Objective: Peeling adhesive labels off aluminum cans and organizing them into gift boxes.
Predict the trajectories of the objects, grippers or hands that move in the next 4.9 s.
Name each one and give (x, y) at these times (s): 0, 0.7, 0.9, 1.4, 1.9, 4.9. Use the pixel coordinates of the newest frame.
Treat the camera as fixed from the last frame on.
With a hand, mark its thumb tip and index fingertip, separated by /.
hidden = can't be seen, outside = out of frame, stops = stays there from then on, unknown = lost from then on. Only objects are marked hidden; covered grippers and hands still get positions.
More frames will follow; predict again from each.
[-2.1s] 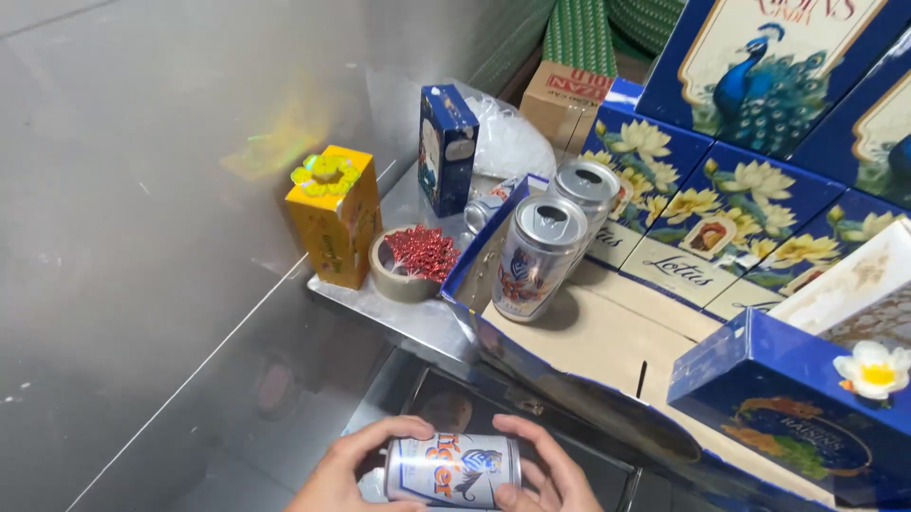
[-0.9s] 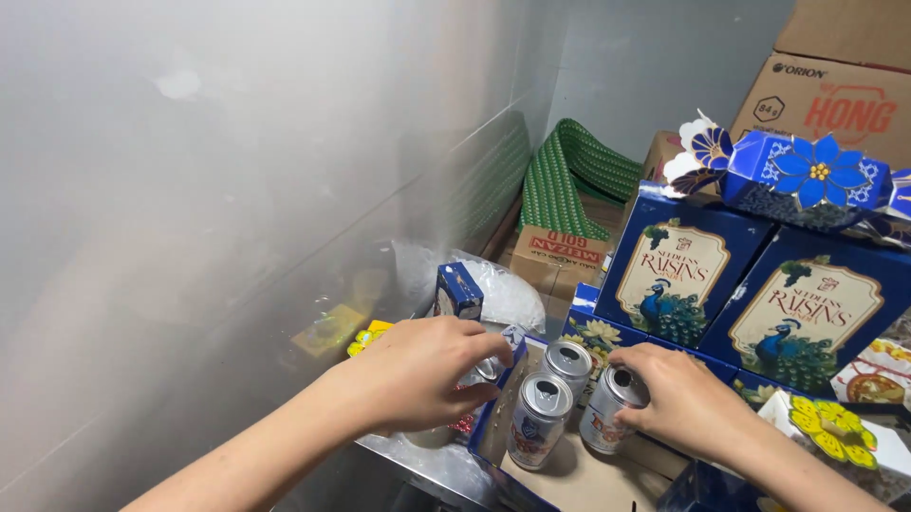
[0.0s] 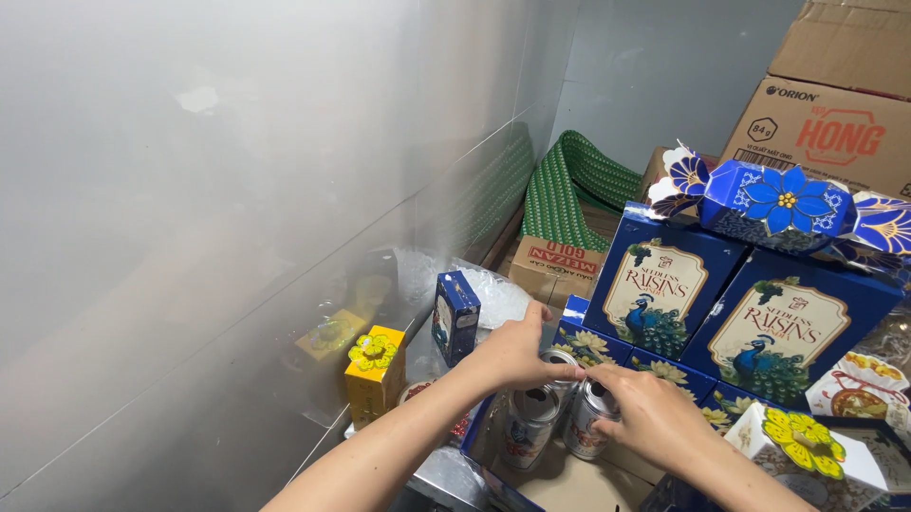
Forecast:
left hand: (585, 377)/(548, 318) (570, 386)/(551, 334) (568, 388)/(551, 338) (575, 390)/(551, 343) (558, 432)/(529, 383) (499, 368)/(509, 348)
right hand: (595, 429)/(584, 370) (592, 427)/(586, 370) (593, 424)/(587, 368) (587, 421)/(588, 360) (607, 395)/(618, 362) unknown

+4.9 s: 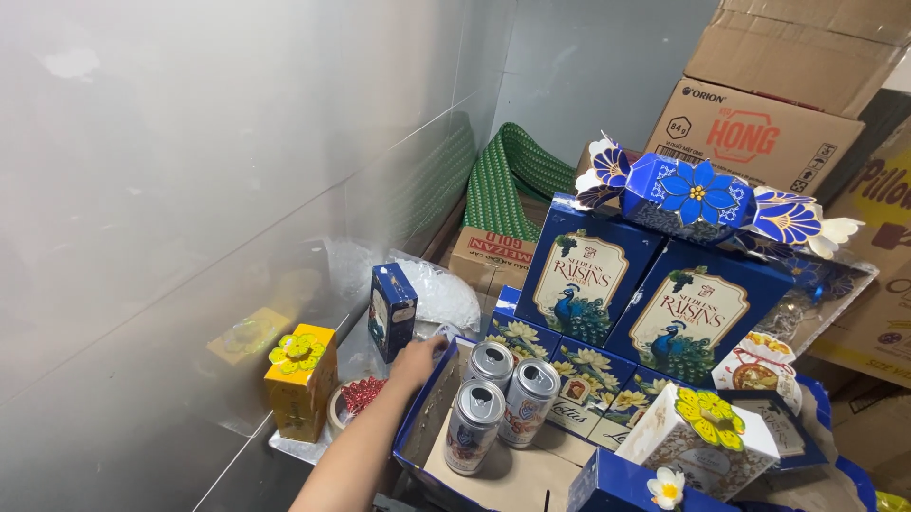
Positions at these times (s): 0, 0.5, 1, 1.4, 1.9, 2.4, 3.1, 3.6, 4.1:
silver Tiger beer can: (436, 341) (394, 339) outside outside outside outside outside outside outside
left hand: (438, 363)/(448, 343) (389, 375)/(377, 335) outside outside outside outside outside outside outside

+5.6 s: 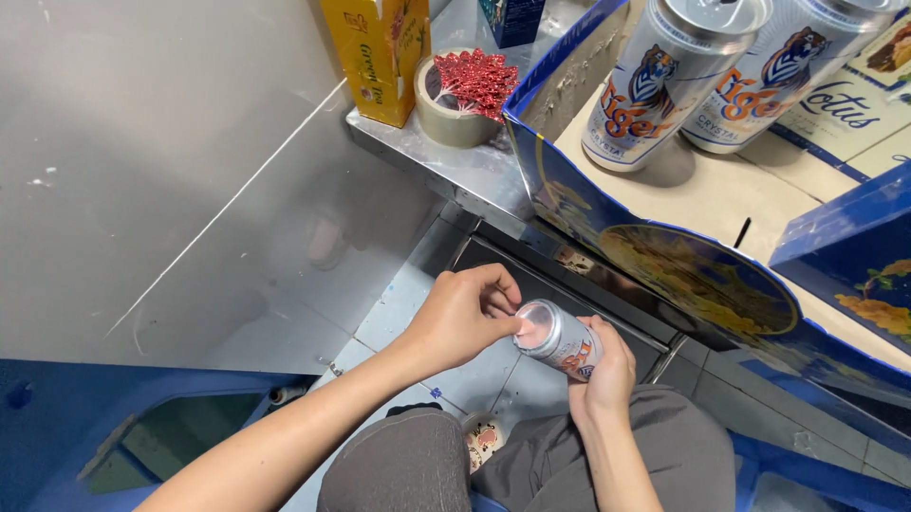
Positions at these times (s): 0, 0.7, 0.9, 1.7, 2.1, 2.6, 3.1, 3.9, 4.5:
silver Tiger beer can: (561, 340) (547, 343) (557, 342) (563, 334) (556, 339) (602, 330) (586, 331) (561, 336) (583, 332)
left hand: (516, 323)/(511, 312) (466, 291)/(452, 279) (405, 249)/(409, 251) (506, 322)/(498, 310) (490, 315)/(463, 319) (430, 276)/(424, 278) (467, 281)/(467, 274) (509, 328)/(490, 310) (388, 280)/(413, 245)
right hand: (596, 320)/(582, 322) (581, 315)/(568, 324) (586, 314)/(573, 322) (612, 318)/(597, 320) (606, 320)/(589, 324) (651, 325)/(633, 327) (637, 322)/(620, 320) (616, 324)/(598, 324) (622, 320)/(614, 318)

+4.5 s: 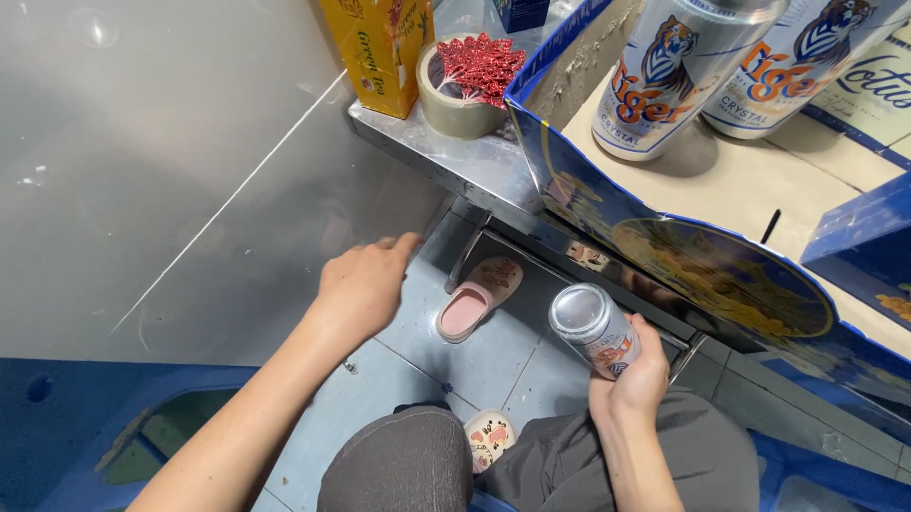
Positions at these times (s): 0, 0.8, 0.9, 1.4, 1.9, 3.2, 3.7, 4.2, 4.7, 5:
silver Tiger beer can: (596, 331) (562, 338) (564, 336) (579, 332) (574, 333) (552, 343) (553, 342) (547, 349) (547, 344) (553, 340)
left hand: (393, 277)/(419, 242) (518, 334)/(516, 335) (520, 322)/(524, 329) (391, 272)/(399, 242) (540, 340)/(543, 320) (502, 347)/(504, 321) (505, 347)/(501, 314) (516, 359)/(504, 335) (484, 310)/(487, 307) (400, 306)/(416, 275)
right hand: (638, 320)/(630, 318) (594, 316)/(584, 322) (601, 314)/(588, 319) (608, 316)/(605, 322) (603, 315)/(595, 322) (586, 317)/(571, 323) (588, 316)/(573, 324) (576, 317)/(561, 327) (582, 317)/(568, 327) (592, 315)/(578, 323)

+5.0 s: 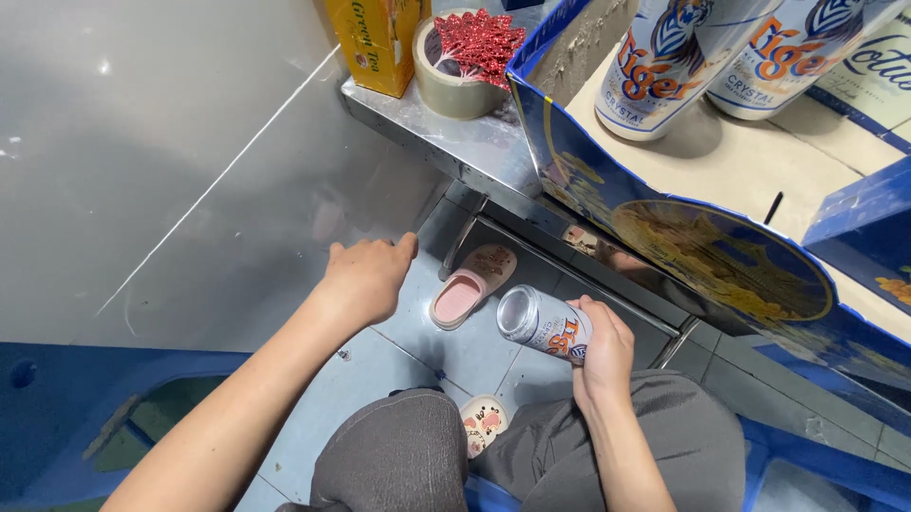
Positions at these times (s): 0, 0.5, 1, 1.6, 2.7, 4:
left hand: (393, 289)/(410, 258) (511, 333)/(487, 297) (482, 339)/(475, 311) (396, 276)/(406, 260) (495, 320)/(492, 292) (494, 333)/(477, 293)

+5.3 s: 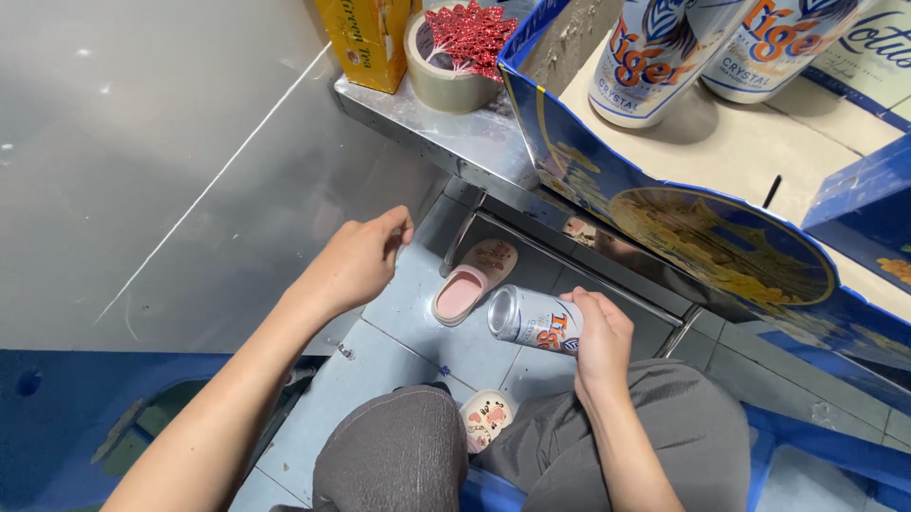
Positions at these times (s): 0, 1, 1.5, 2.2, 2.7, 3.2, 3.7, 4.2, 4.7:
left hand: (395, 247)/(403, 250) (506, 329)/(532, 288) (516, 329)/(530, 293) (501, 328)/(528, 294) (505, 331)/(520, 298) (486, 320)/(523, 294) (394, 252)/(406, 255) (519, 309)/(518, 309) (501, 312)/(504, 322)

